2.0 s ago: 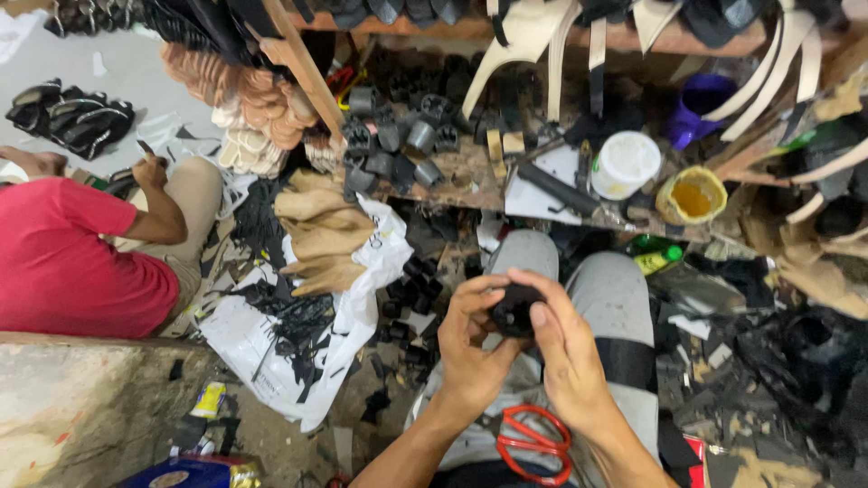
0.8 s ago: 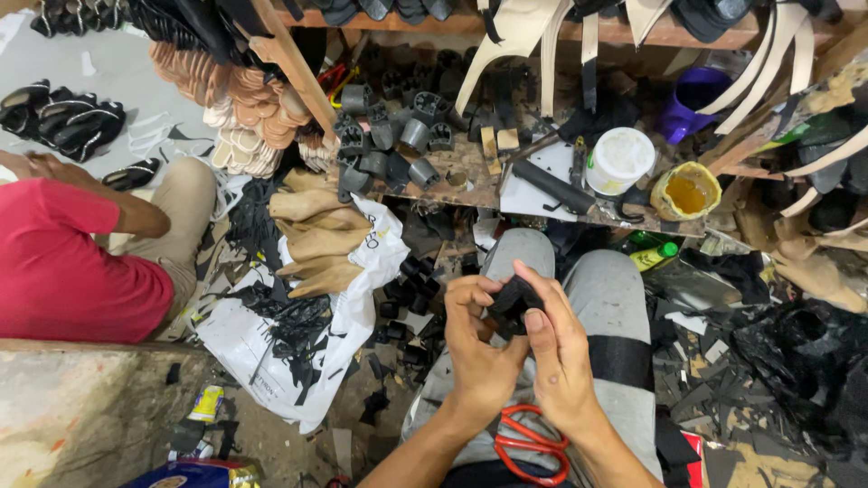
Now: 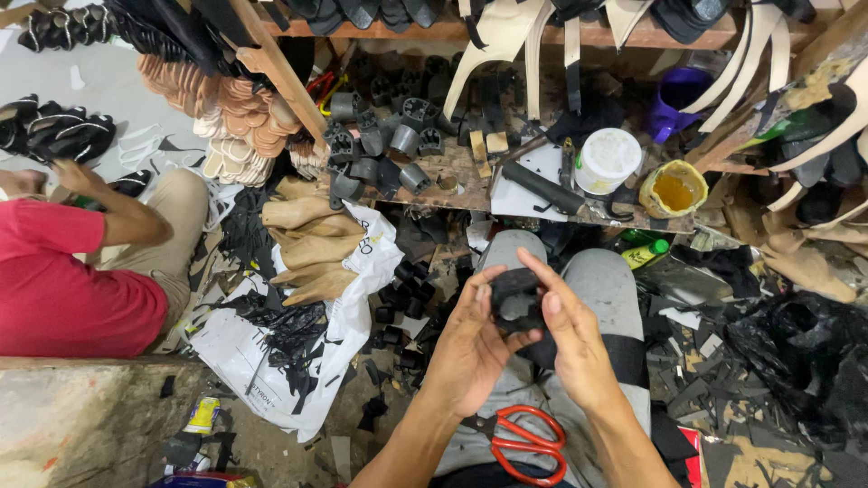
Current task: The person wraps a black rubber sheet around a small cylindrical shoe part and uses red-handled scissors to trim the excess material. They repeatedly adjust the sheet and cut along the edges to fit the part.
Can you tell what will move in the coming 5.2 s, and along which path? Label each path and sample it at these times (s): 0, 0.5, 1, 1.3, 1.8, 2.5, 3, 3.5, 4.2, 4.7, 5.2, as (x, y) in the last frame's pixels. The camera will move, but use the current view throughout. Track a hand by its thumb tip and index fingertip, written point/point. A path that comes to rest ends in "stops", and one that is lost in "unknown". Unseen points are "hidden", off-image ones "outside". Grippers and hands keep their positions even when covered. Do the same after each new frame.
black-wrapped cylindrical shoe heel: (517, 301) (520, 310) (514, 308) (517, 315) (526, 314) (521, 315) (523, 317) (510, 311) (504, 310) (504, 314) (508, 334)
left hand: (480, 287)/(505, 268) (489, 305)/(503, 274) (516, 333)/(495, 305) (520, 346)/(515, 293) (499, 320)/(516, 281) (520, 327)/(520, 296) (500, 326)/(506, 297) (514, 339)/(516, 308) (504, 332)/(502, 302) (500, 325)/(503, 296) (495, 320)/(519, 307)
right hand: (555, 298)/(524, 261) (535, 334)/(535, 265) (544, 324)/(543, 315) (540, 319)/(542, 325) (508, 349)/(530, 270) (542, 334)/(547, 311) (543, 314)/(548, 294) (533, 330)/(538, 321) (527, 332)/(526, 320) (540, 330)/(543, 325) (523, 342)/(524, 322)

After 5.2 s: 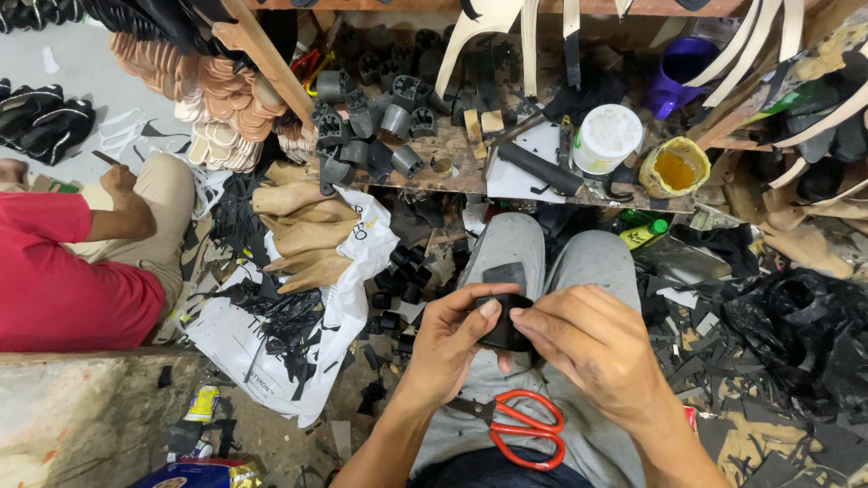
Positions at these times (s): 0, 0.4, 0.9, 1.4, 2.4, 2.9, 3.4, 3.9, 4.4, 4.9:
black-wrapped cylindrical shoe heel: (506, 321) (508, 323) (514, 298) (515, 308) (505, 301) (511, 297) (509, 296) (520, 313) (527, 309) (539, 311)
left hand: (492, 307)/(516, 293) (501, 313)/(520, 294) (508, 327)/(491, 263) (503, 337)/(518, 297) (497, 330)/(509, 288) (499, 327)/(507, 275) (505, 323)/(513, 282) (526, 341)/(526, 289) (533, 334)/(529, 279) (538, 326)/(540, 274)
right hand: (521, 329)/(522, 310) (532, 318)/(534, 300) (533, 334)/(537, 306) (540, 333)/(544, 314) (531, 322)/(535, 305) (544, 350)/(549, 335) (531, 325)/(533, 306) (549, 344)/(552, 334) (535, 327)/(550, 321) (568, 300)/(573, 282)

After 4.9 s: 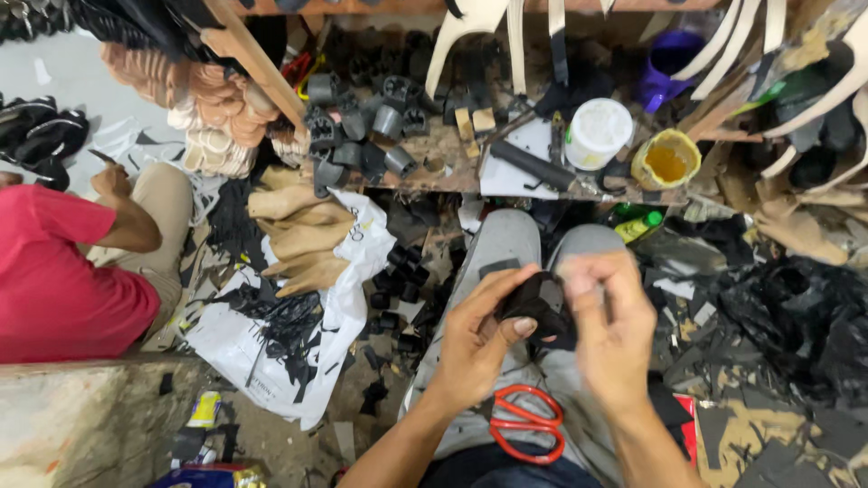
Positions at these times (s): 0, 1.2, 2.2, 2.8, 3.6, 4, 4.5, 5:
black-wrapped cylindrical shoe heel: (534, 306) (524, 308) (528, 307) (524, 305) (505, 287) (510, 286) (526, 278) (502, 282)
left hand: (534, 321)/(535, 269) (500, 296)/(522, 270) (515, 293)/(520, 283) (508, 285)/(512, 282) (474, 266)/(495, 260) (524, 294)/(520, 253) (516, 293)/(518, 242) (480, 266)/(491, 259)
right hand: (563, 294)/(567, 276) (555, 311)/(538, 267) (525, 318)/(527, 268) (518, 332)/(513, 278) (505, 317)/(507, 256) (518, 308)/(524, 261) (518, 303)/(529, 251) (502, 311)/(510, 262)

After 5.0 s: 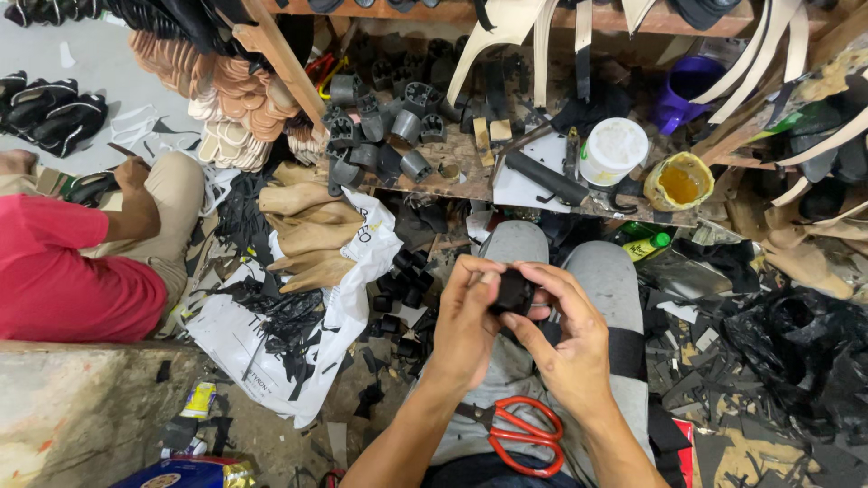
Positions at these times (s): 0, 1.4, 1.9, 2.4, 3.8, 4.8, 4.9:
left hand: (489, 274)/(500, 268) (499, 288)/(500, 270) (506, 304)/(505, 284) (478, 287)/(501, 262) (538, 288)/(537, 278) (548, 329)/(532, 276) (547, 325)/(535, 282)
right hand: (508, 320)/(520, 272) (524, 309)/(524, 259) (541, 302)/(528, 274) (528, 310)/(538, 263) (560, 297)/(547, 275) (532, 276)/(540, 272) (537, 282)/(544, 274)

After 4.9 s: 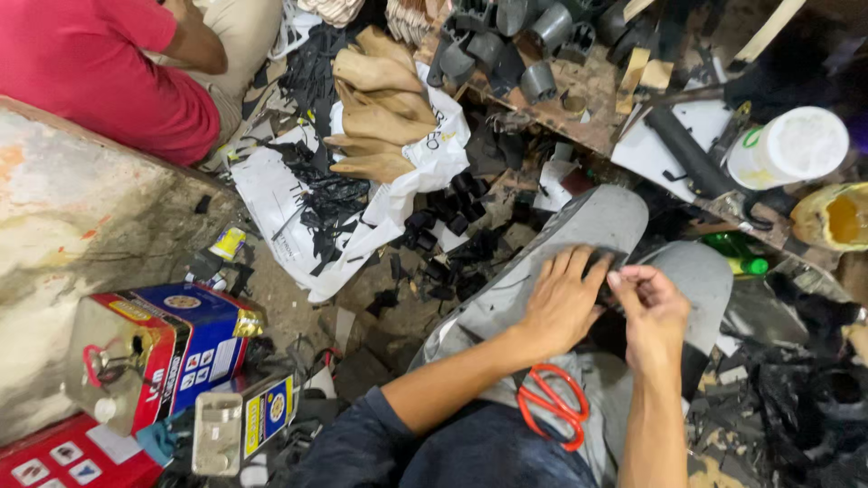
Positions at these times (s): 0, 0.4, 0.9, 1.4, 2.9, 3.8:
black rubber sheet: (609, 278) (596, 278) (609, 277) (550, 211) (545, 236) (604, 304)
left hand: (597, 307)/(606, 260) (578, 239)/(569, 243) (522, 200)/(535, 195) (502, 115)/(517, 108) (462, 59)/(474, 40) (616, 272)/(627, 234)
right hand: (611, 261)/(620, 256) (602, 319)/(607, 302) (650, 335)/(666, 327) (539, 299)/(546, 286) (591, 290)/(588, 290) (630, 306)/(627, 312)

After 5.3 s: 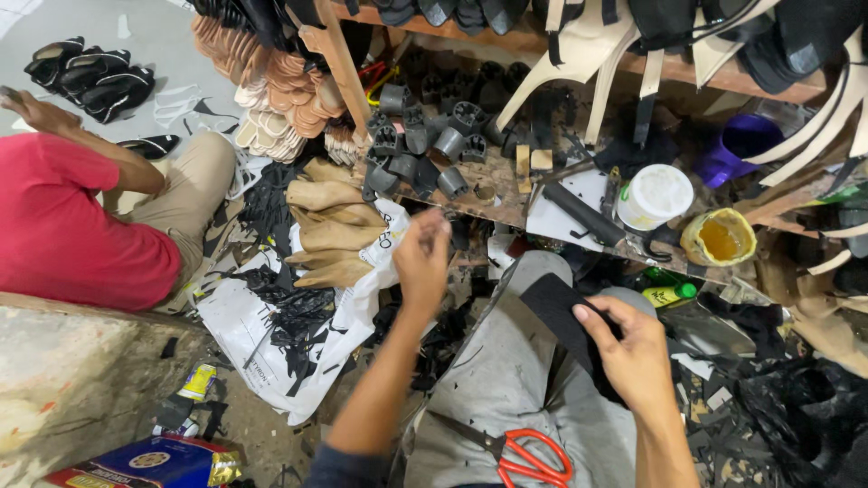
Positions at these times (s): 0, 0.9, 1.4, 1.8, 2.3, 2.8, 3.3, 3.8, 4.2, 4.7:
black rubber sheet: (570, 323) (581, 327) (593, 349) (595, 373) (602, 373) (598, 351) (593, 334) (598, 364) (584, 363) (583, 362)
gray plastic cylindrical shoe heel: (384, 137) (379, 131) (527, 284) (546, 318) (508, 312) (533, 379) (529, 380) (536, 328) stops
left hand: (450, 215)/(442, 204) (386, 106)/(370, 98) (504, 291)/(514, 257) (519, 326)/(520, 278) (483, 297)/(497, 279) (542, 370)/(573, 342) (536, 376)/(569, 342) (520, 325)/(533, 291) (533, 338)/(538, 295) (536, 341)/(542, 296)
right hand: (580, 311)/(580, 308) (595, 325)/(594, 322) (601, 342)/(595, 332) (588, 360)/(589, 357) (596, 362)/(599, 347) (588, 348)/(593, 334) (624, 330)/(654, 295) (599, 346)/(602, 345) (580, 347)/(585, 349) (578, 346)/(583, 349)

